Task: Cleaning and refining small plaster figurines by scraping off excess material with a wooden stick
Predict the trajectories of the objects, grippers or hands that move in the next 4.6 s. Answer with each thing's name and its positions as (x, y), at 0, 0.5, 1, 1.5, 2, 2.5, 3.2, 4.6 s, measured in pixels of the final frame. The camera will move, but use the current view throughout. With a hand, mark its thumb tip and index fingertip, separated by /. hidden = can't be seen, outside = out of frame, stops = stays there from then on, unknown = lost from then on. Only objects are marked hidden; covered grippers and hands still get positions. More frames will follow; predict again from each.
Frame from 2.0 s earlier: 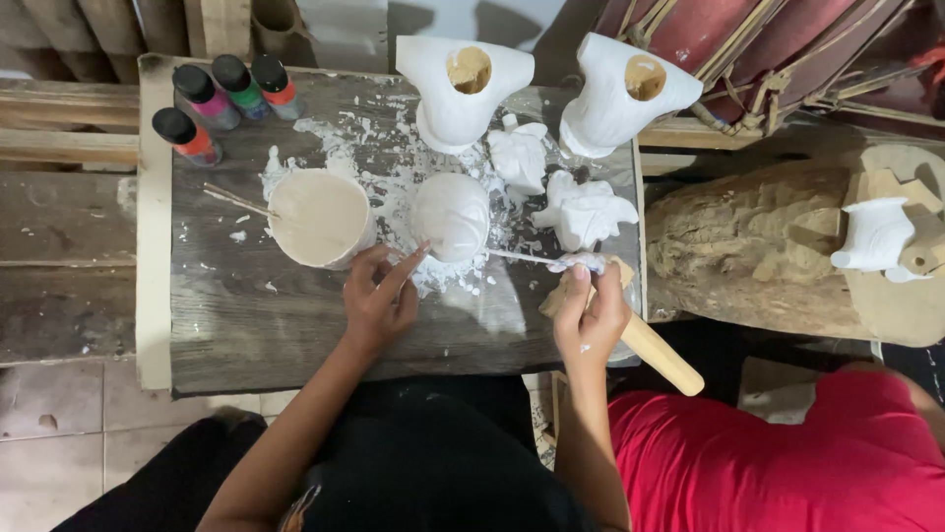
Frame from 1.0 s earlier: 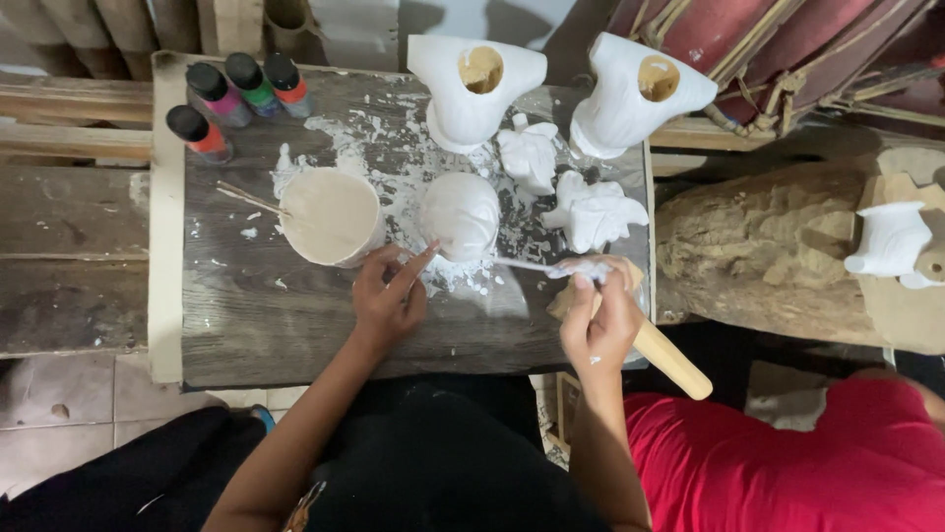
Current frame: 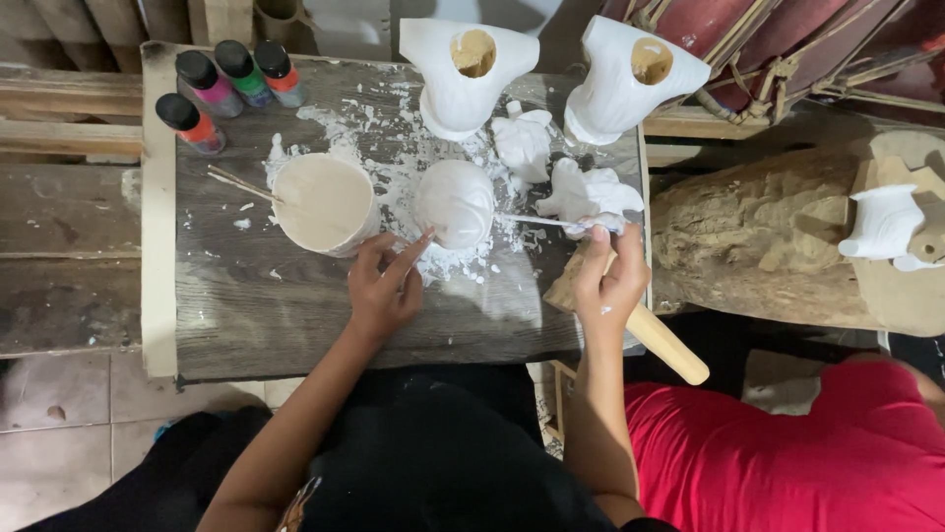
thin white-coated brush stick: (546, 222) (541, 216) (534, 214) (523, 184) (470, 151) (468, 160) hidden (286, 198)
left hand: (406, 258)/(428, 237) (404, 256)/(426, 235) (417, 260)/(432, 238) (417, 267)/(434, 241) (426, 267)/(443, 238) (426, 266)/(443, 237) (428, 268)/(443, 239) (393, 248)/(400, 221)
right hand: (608, 235)/(597, 241) (603, 223)/(592, 230) (583, 205)/(576, 220) (594, 162)/(580, 172) (490, 125)/(491, 143) (466, 139)/(470, 160) (444, 151)/(458, 173) (533, 225)/(539, 211)

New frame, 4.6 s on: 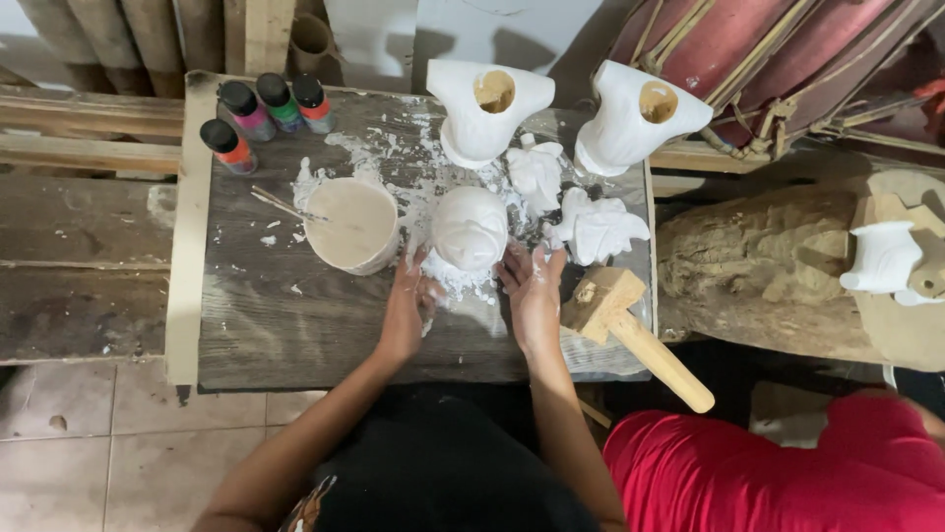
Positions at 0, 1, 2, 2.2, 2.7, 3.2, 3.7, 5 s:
round white figurine head: (470, 228) (473, 232) (453, 174) (418, 141) (381, 93) (366, 107) (375, 138) (385, 145)
left hand: (410, 269)/(416, 243) (417, 269)/(424, 247) (347, 250)/(383, 187) (297, 218)/(347, 160) (240, 123)/(324, 96) (224, 71)/(305, 90) (265, 98)/(335, 137) (294, 103)/(350, 147)
right hand: (543, 251)/(549, 237) (540, 256)/(565, 239) (566, 203)/(584, 151) (546, 171)/(563, 107) (476, 137)/(531, 106) (444, 172)/(461, 131) (437, 183)/(454, 165) (432, 205)/(465, 171)

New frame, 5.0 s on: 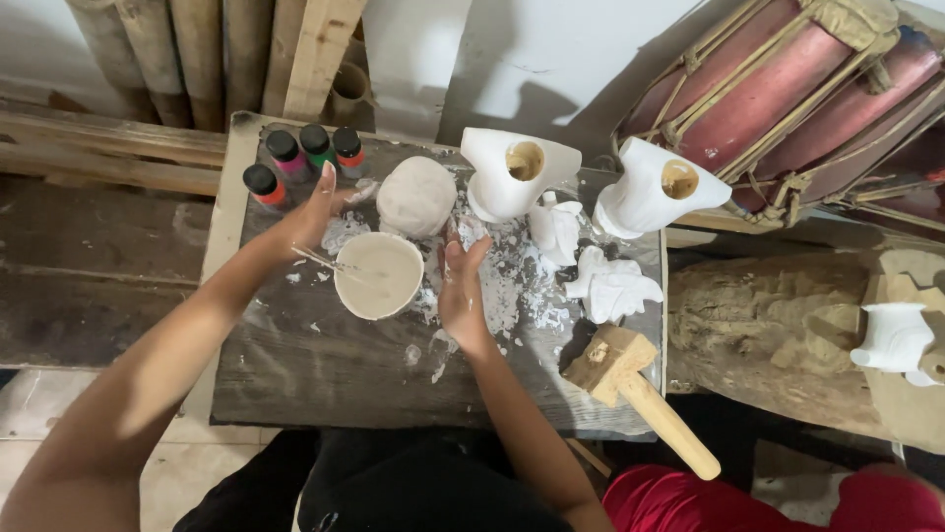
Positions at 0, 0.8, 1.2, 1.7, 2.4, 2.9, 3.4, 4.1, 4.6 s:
white hollow figurine torso: (657, 191) (657, 191) (657, 191) (657, 191) (657, 191) (648, 183) (643, 183) (648, 201) (515, 263)
left hand: (337, 158)/(382, 195) (368, 257)/(342, 218) (500, 345)/(494, 312) (504, 321)/(503, 300) (511, 327)/(510, 306) (504, 329)/(506, 313) (498, 327)/(505, 314) (496, 355)/(505, 334) (484, 366)/(478, 341)
right hand: (457, 258)/(489, 226) (494, 305)/(526, 272) (521, 303)/(534, 285) (540, 285)/(534, 287) (704, 216)/(695, 191) (687, 171)/(685, 188) (682, 167)/(670, 176) (714, 214)/(688, 181) (559, 267)/(532, 248)

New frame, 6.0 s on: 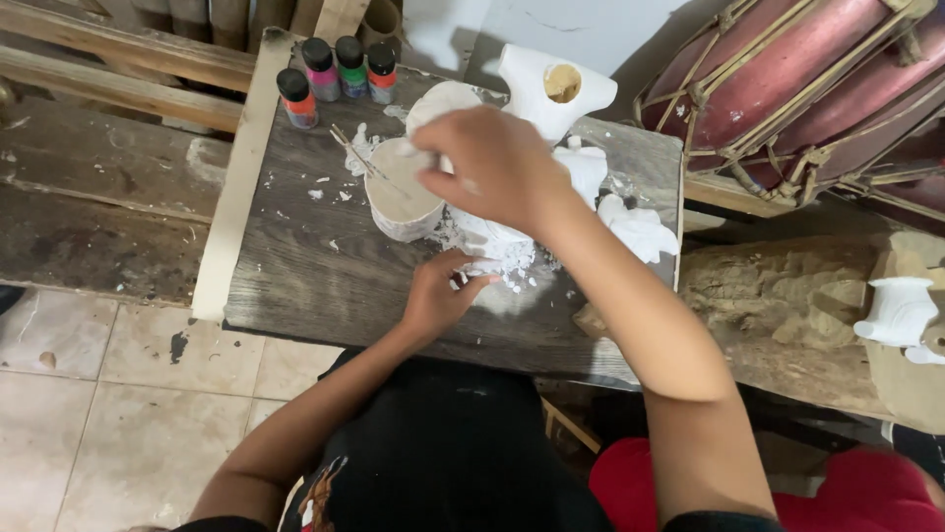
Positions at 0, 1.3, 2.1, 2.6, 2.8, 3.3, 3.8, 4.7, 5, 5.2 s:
thin white-coated brush stick: hidden hidden (447, 182) (567, 243) (566, 262) (524, 259) (517, 262) (525, 252) (518, 256) (518, 257)
left hand: (497, 272)/(494, 258) (490, 276)/(487, 257) (489, 273)/(488, 260) (481, 267)/(482, 259) (483, 264)/(482, 256) (474, 259)/(477, 253) (476, 260)/(478, 227) (482, 272)/(489, 227) stops
right hand: (430, 179)/(419, 165) (407, 189)/(394, 186) (503, 185)/(486, 190) (654, 273)/(641, 265) (607, 308)/(611, 306) (555, 311)/(545, 298) (541, 312)/(535, 301) (547, 308)/(540, 298) (537, 304)/(530, 294) (540, 302)/(532, 292)

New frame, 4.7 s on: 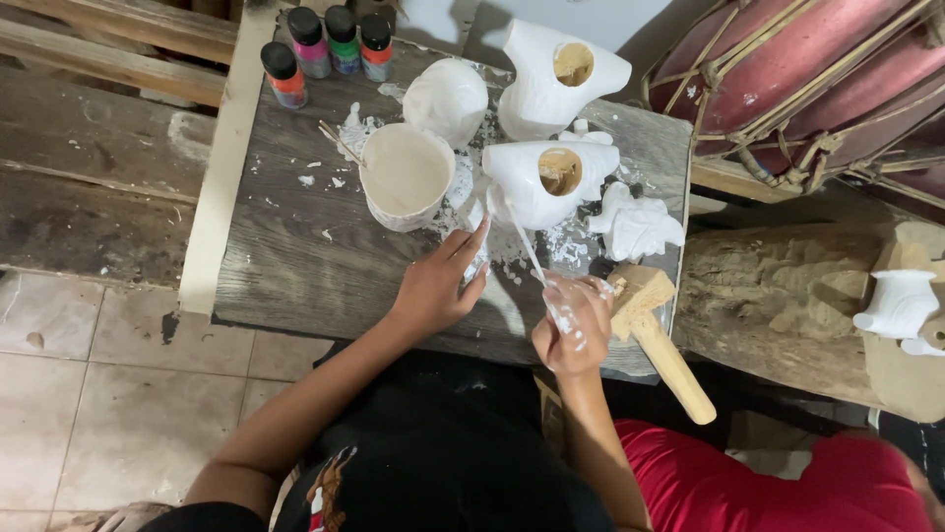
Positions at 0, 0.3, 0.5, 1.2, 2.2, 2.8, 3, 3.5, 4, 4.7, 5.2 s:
thin white-coated brush stick: (529, 248) (522, 252) (521, 253) (533, 258) (525, 242) (517, 247) (544, 258) (536, 257) (557, 260) (568, 259) (530, 250)
left hand: (483, 267)/(491, 220) (483, 268)/(490, 219) (482, 269)/(488, 219) (482, 269)/(487, 219) (482, 266)/(486, 219) (481, 269)/(485, 222) (482, 269)/(486, 220) (482, 268)/(487, 220) (482, 269)/(491, 230) (475, 267)/(485, 231) (465, 256)/(476, 225)
right hand: (551, 308)/(544, 296) (540, 303)/(533, 292) (543, 302)/(536, 291) (558, 312)/(555, 298) (547, 297)/(540, 285) (538, 291)/(531, 281) (568, 311)/(566, 297) (567, 299)/(564, 289) (600, 310)/(596, 299) (601, 309)/(598, 295) (558, 291)/(554, 283)

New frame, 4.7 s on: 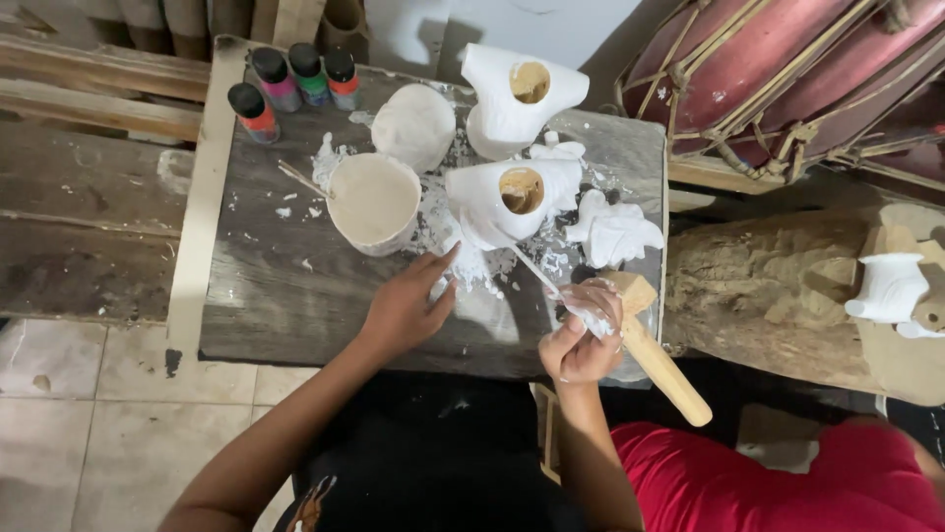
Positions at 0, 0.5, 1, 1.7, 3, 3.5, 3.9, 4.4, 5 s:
thin white-coated brush stick: (537, 273) (502, 266) (518, 261) hidden (551, 222) (560, 249) (535, 268) (517, 270) (510, 280)
left hand: (453, 286)/(461, 248) (442, 276)/(450, 244) (444, 271)/(444, 254) (442, 277)/(432, 280) (434, 266)/(435, 255) (440, 272)/(440, 258) (446, 281)/(445, 253) (468, 276)/(445, 230) (487, 273)/(453, 220)
right hand: (573, 321)/(570, 307) (532, 305)/(529, 296) (549, 320)/(545, 302) (383, 208)/(380, 222) (625, 242)/(609, 239) (616, 282)/(601, 279) (583, 301)/(569, 296) (554, 314)/(543, 306) (535, 333)/(525, 321)

